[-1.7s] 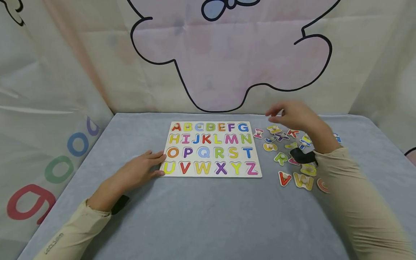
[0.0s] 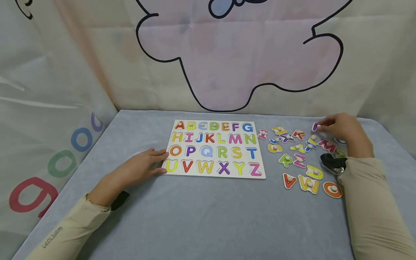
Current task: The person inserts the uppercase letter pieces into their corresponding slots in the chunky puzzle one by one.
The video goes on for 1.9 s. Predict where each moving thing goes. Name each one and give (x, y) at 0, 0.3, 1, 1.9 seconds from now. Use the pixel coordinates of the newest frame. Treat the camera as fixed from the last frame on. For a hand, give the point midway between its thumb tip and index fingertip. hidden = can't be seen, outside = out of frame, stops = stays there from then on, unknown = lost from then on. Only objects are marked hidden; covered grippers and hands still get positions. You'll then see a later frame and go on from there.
purple letter F piece: (316, 127) (305, 122) (247, 119) hidden
right hand: (322, 127) (310, 122) (251, 119) unknown

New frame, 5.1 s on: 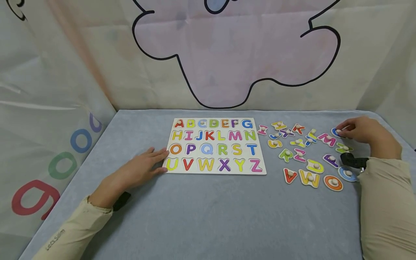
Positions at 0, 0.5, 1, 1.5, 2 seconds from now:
blue letter G piece: (337, 132) (331, 126) (325, 122) (293, 110) hidden
right hand: (344, 133) (338, 125) (329, 121) (297, 108) unknown

